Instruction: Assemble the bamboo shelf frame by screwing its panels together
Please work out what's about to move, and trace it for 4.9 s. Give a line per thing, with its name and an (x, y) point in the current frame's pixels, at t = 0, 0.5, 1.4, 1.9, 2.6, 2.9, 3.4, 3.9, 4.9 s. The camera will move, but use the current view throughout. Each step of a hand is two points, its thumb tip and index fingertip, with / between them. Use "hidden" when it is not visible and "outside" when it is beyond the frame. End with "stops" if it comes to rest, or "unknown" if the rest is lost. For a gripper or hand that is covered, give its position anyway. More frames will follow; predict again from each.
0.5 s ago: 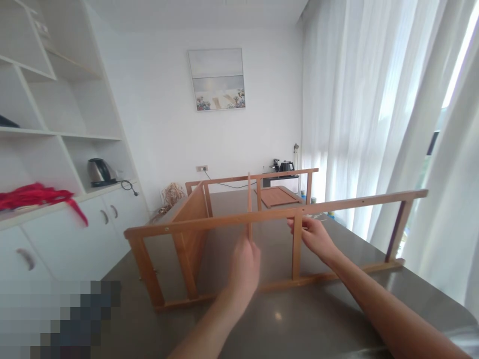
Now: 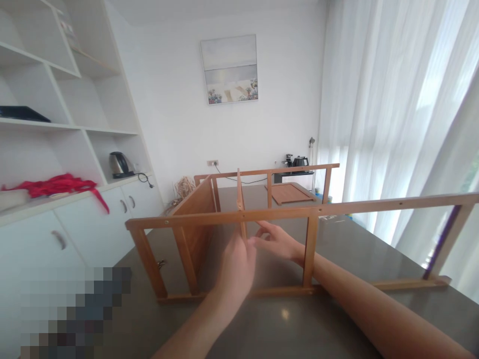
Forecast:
left hand: (247, 240)/(252, 235) (242, 244)/(248, 236) (246, 250)/(252, 242) (247, 248)/(251, 234) (247, 250)/(251, 236) (247, 250)/(252, 252) (247, 249)/(252, 252) (247, 250)/(253, 248) (260, 246)/(258, 238)
right hand: (250, 243)/(248, 222) (254, 253)/(251, 227) (261, 288)/(253, 272) (270, 227)/(271, 239) (294, 232)/(294, 240) (294, 234)/(294, 239) (295, 233)/(295, 240) (305, 229)/(301, 236) (240, 240)/(243, 238)

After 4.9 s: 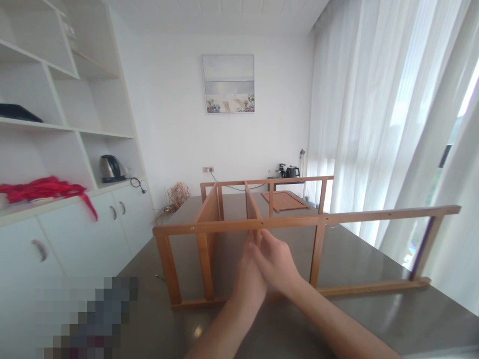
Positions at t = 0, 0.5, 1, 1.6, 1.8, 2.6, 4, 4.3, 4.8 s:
bamboo shelf panel: (253, 215) (254, 216) (254, 217) (253, 215) (254, 215) (255, 229) (256, 227) (257, 225) (256, 221)
right hand: (253, 245)/(255, 243) (255, 244)/(258, 247) (255, 245)/(257, 244) (254, 247)/(253, 233) (253, 249)/(254, 231) (254, 251)/(257, 232) (255, 252)/(257, 230) (256, 252)/(257, 230) (259, 256)/(257, 231)

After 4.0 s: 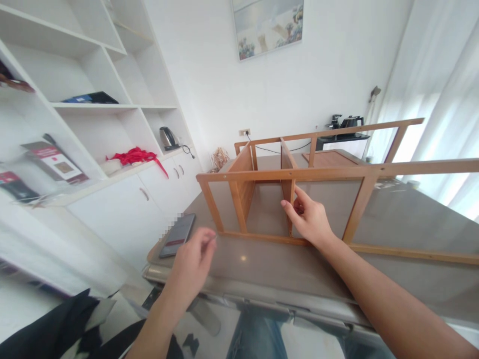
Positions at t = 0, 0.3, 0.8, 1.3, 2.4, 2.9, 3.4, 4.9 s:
bamboo shelf panel: (287, 182) (289, 179) (288, 176) (287, 175) (285, 169) stops
small metal screw: hidden hidden hidden hidden (300, 213) (294, 195) (305, 190) (292, 177)
left hand: (212, 240)/(214, 239) (255, 231)/(265, 238) (301, 196)/(282, 175) (297, 194)/(285, 175) (297, 209)/(301, 187) (293, 200)/(291, 184) (292, 199)/(292, 184) (290, 201)/(294, 190)
right hand: (285, 203)/(289, 185) (286, 203)/(289, 185) (288, 207)/(289, 186) (290, 207)/(292, 186) (293, 200)/(291, 193) (300, 198)/(299, 197) (309, 197)/(306, 189) (297, 178)/(293, 179)

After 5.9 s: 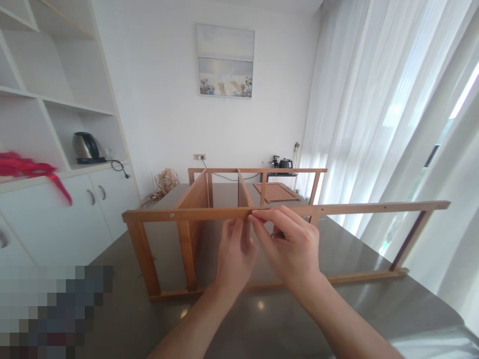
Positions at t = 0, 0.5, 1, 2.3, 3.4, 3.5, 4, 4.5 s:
metal hex key: hidden hidden hidden hidden (272, 223) (275, 218) (282, 223) (278, 224)
left hand: (249, 237)/(250, 218) (253, 236)/(247, 223) (252, 238)/(246, 232) (252, 240)/(245, 242) stops
right hand: (259, 218)/(255, 221) (260, 218)/(255, 218) (284, 239)/(275, 237) (265, 230)/(260, 238) (277, 230)/(271, 229) (279, 228)/(271, 225) (283, 230)/(275, 233) (278, 232)/(270, 235)

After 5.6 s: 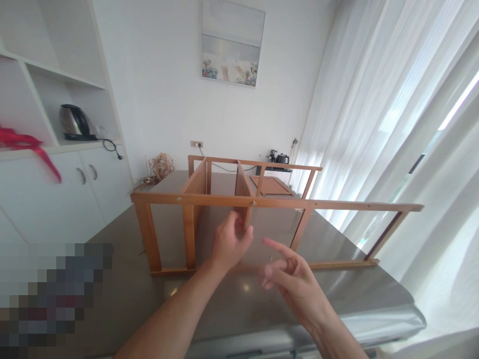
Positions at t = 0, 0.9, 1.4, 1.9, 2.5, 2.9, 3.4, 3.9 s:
metal hex key: hidden (266, 212) (262, 207) (258, 210) stops
right hand: (267, 268)/(265, 250) (277, 222)/(274, 218) (270, 216)/(268, 213) (263, 220)/(265, 225) (257, 221)/(257, 215) (263, 228)/(255, 214) (261, 235)/(254, 220) (259, 236)/(253, 217)

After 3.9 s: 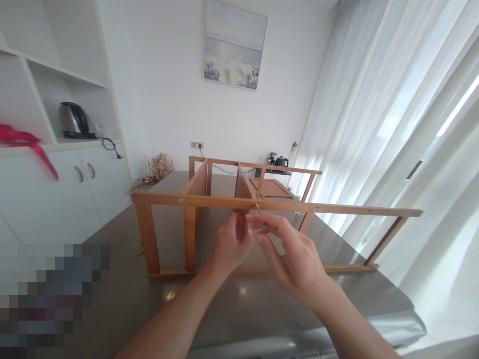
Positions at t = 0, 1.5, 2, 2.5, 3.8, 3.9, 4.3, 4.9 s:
right hand: (261, 239)/(256, 220) (258, 237)/(253, 221) (259, 232)/(257, 218) (266, 222)/(261, 214) (268, 226)/(267, 218) (268, 225)/(267, 220) (269, 223)/(264, 223) (268, 223)/(263, 224)

